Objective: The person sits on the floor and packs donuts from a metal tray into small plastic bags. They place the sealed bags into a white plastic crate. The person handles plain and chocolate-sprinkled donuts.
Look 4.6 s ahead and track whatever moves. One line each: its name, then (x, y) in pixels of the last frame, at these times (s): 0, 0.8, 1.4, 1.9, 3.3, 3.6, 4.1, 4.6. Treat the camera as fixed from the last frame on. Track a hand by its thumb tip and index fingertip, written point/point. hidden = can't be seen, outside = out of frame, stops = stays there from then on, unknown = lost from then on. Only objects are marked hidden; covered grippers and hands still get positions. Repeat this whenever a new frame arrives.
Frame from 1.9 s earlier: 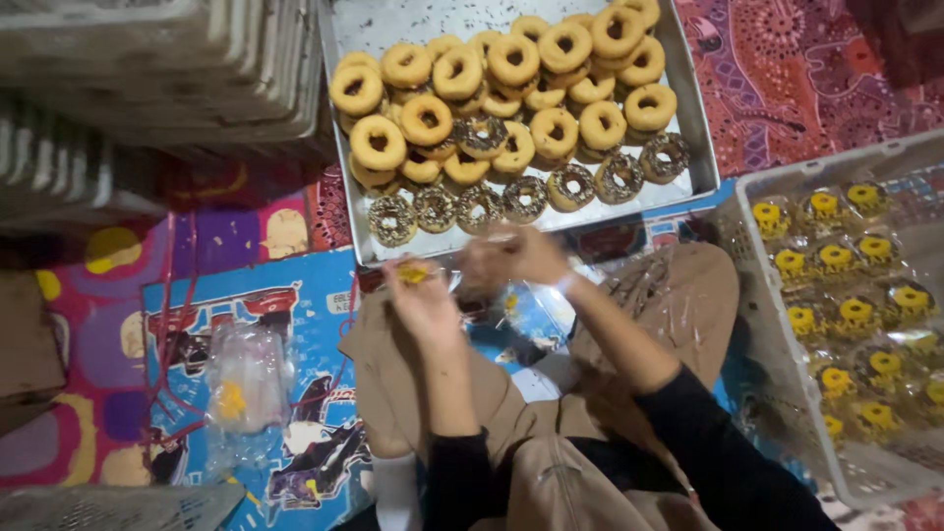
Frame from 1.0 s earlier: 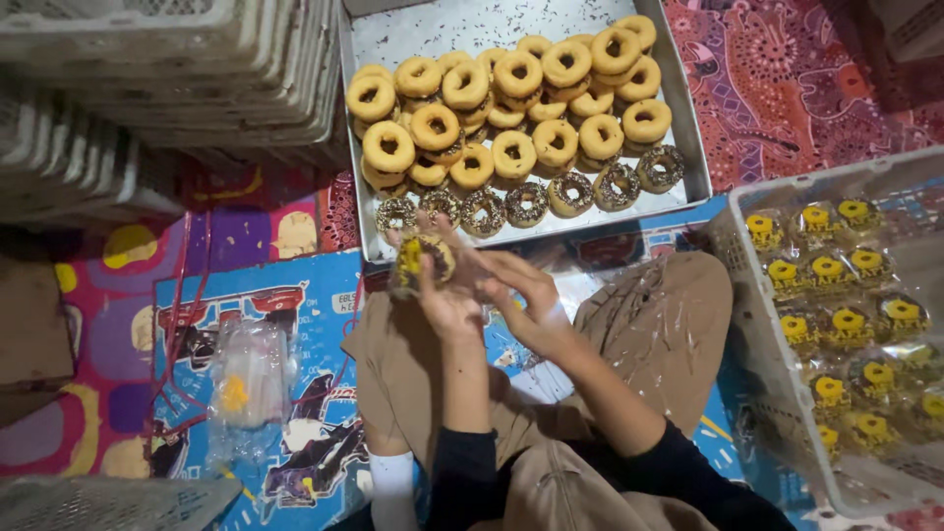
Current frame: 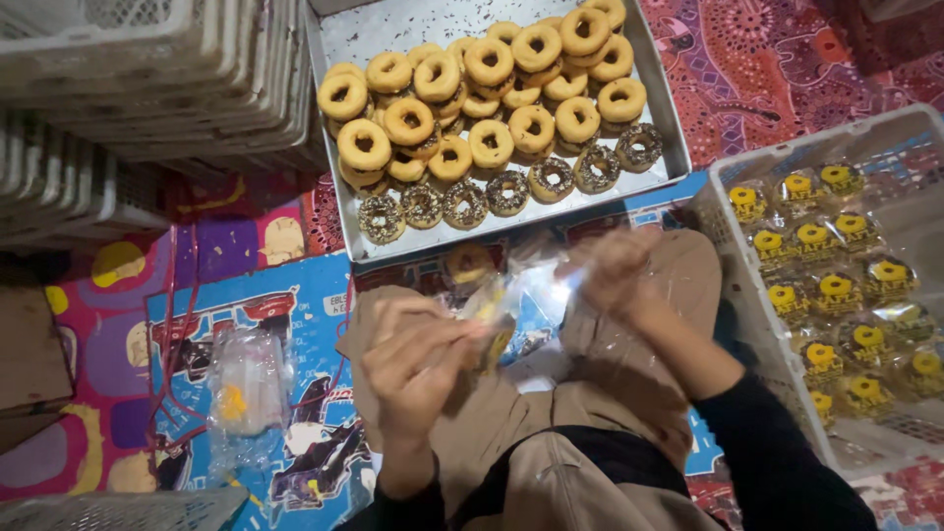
chocolate-sprinkled donut: (484, 339) (475, 309) (432, 310) (516, 338) (943, 462) (932, 455) (798, 369) outside
small clear bag with yellow logo: (488, 322) (476, 302) (433, 307) (516, 337) (936, 461) (925, 455) (790, 368) (942, 428)
left hand: (473, 333)/(468, 321) (465, 333)/(461, 321) (408, 297)/(407, 300) (480, 329)/(471, 317) (525, 290)/(511, 269) (496, 300)/(472, 276) (635, 344)/(634, 310) (505, 291)/(484, 276)
right hand: (551, 247)/(566, 242) (511, 327)/(491, 323) (452, 292)/(448, 296) (530, 352)/(525, 329) (937, 456)/outside (922, 443)/outside (804, 389)/(818, 363) outside

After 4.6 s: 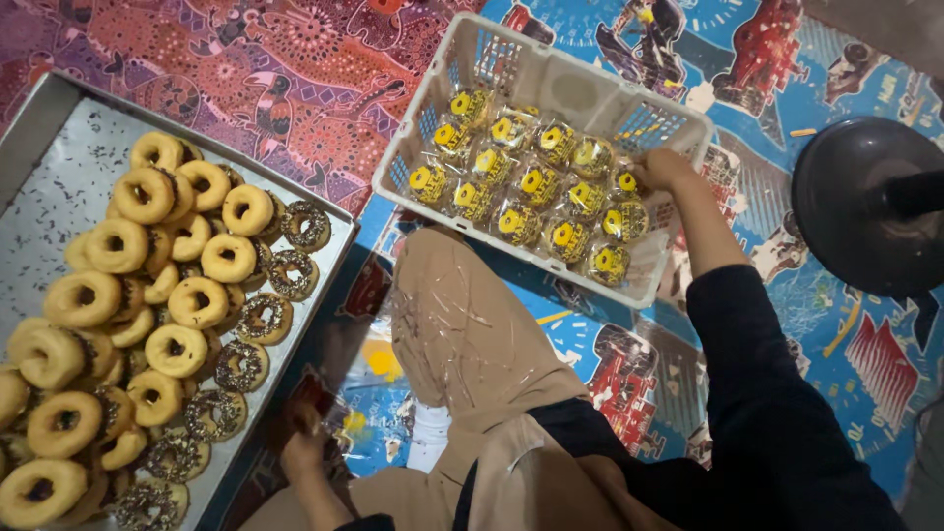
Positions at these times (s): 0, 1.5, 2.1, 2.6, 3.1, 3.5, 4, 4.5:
white mesh crate lid: hidden outside outside outside (493, 181) (551, 174) (572, 160) (781, 345)
white crate of bagged donuts: (540, 165) (540, 165) (540, 165) (540, 165) (540, 165) (520, 183) (536, 167) (761, 349)
left hand: (326, 404)/(299, 411) outside outside outside (527, 351)/(517, 326) (422, 185)/(385, 167) (395, 164)/(385, 184) (613, 256)/(616, 254)
right hand: (635, 168)/(634, 153) (231, 490)/(204, 478) (275, 522)/outside (335, 351)/(316, 306) (645, 201)/(665, 181) (650, 224)/(668, 211) (668, 201)/(664, 212) (868, 453)/(842, 470)

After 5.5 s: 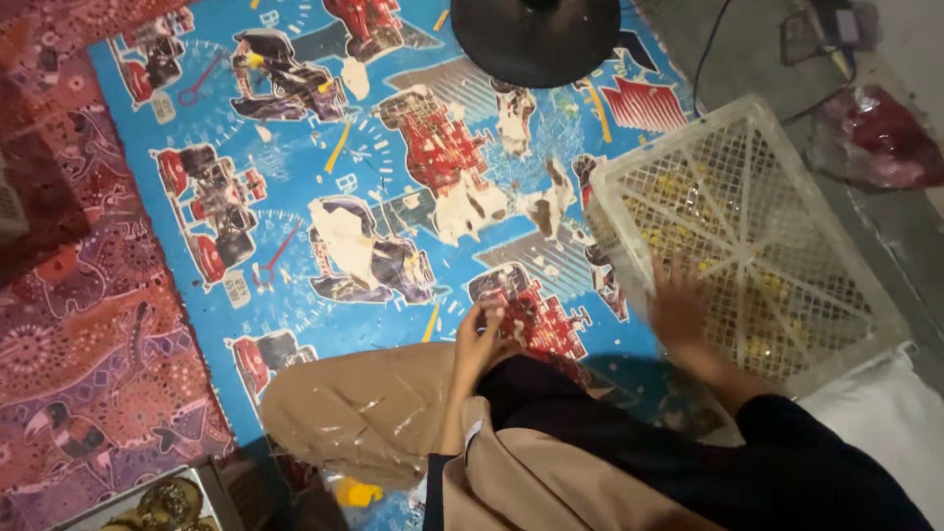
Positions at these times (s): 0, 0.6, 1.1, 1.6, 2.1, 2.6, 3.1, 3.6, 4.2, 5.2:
empty white plastic crate: hidden hidden outside outside hidden outside outside (336, 192) (323, 225) hidden
left hand: (502, 316)/(501, 309) (348, 447)/(337, 436) outside outside unknown
right hand: (647, 295)/(662, 257) (380, 320)/(359, 282) outside outside outside outside (111, 338)/(60, 341) (463, 223)/(463, 205) (448, 209)/(460, 206) outside

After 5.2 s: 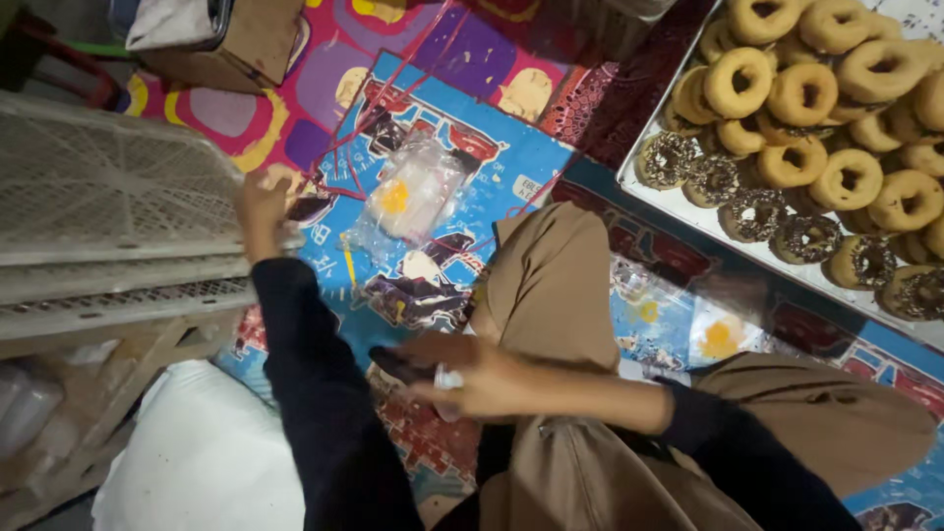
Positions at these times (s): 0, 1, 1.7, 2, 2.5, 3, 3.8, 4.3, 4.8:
stack of clear plastic bags: (411, 192) (411, 192) (411, 192) (421, 204) (467, 230) (545, 295) (508, 305) (520, 311) (551, 309)
clear plastic outer wrapper: (406, 204) (406, 204) (406, 204) (418, 210) (467, 226) (560, 261) (570, 231) (431, 144) (426, 207)
left hand: (297, 184)/(272, 179) (350, 325)/(328, 303) (441, 246)/(389, 185) (455, 242)/(398, 187) (472, 256)/(457, 232) (543, 316)/(524, 282) (488, 333)/(501, 313) (504, 332)/(520, 324) (551, 340)/(517, 285)
right hand: (420, 382)/(407, 351) (561, 399)/(543, 391) (662, 348)/(664, 334) (654, 350)/(651, 332) (607, 326)/(608, 310) (565, 319)/(581, 272) (573, 237)/(578, 218) (467, 140)/(470, 108) (549, 315)/(575, 247)

